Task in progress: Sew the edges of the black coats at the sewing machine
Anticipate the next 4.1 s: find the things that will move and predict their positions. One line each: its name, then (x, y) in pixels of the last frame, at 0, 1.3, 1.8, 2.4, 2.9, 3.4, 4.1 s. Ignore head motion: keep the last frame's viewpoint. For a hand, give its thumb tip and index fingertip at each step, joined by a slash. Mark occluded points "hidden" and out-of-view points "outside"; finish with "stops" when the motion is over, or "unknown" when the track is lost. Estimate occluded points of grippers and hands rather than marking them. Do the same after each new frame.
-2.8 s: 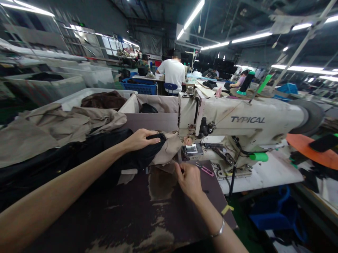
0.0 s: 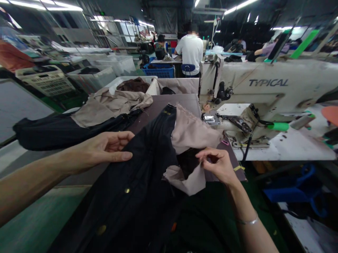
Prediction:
black coat with beige lining: (151, 176) (183, 198) (178, 193) (178, 184) (177, 184) (175, 182) (177, 185)
right hand: (199, 162)/(193, 158) (185, 184)/(187, 172) unknown

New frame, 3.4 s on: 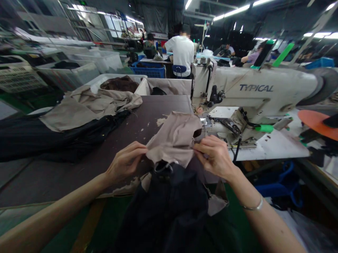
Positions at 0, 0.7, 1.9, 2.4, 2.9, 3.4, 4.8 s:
black coat with beige lining: (169, 190) (171, 195) (168, 199) (166, 201) (164, 201) (166, 200) (172, 194)
left hand: (145, 158)/(153, 156) (161, 170)/(160, 170) (168, 171)/(170, 164) (166, 186)/(174, 166) (162, 178)/(170, 170) (160, 175)/(155, 167) (183, 165)/(174, 151)
right hand: (193, 154)/(191, 156) (192, 169)/(187, 167) (184, 168)/(188, 160) (179, 184)/(180, 164) (179, 182)/(177, 165) (176, 181)/(183, 174) (186, 166)/(193, 156)

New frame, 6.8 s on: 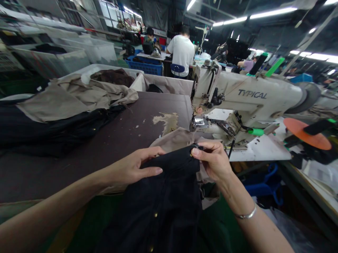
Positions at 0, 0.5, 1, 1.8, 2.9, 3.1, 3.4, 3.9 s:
left hand: (163, 170)/(172, 160) (186, 163)/(185, 149) (182, 165)/(177, 157) (166, 171)/(163, 173) (168, 167)/(166, 172) (177, 173)/(179, 158) (184, 165)/(181, 158) (180, 164)/(173, 160)
right hand: (190, 153)/(192, 147) (186, 158)/(179, 150) (185, 164)/(185, 156) (190, 181)/(192, 183) (184, 175)/(190, 172) (183, 169)/(189, 167) (181, 162)/(187, 158) (183, 174)/(189, 165)

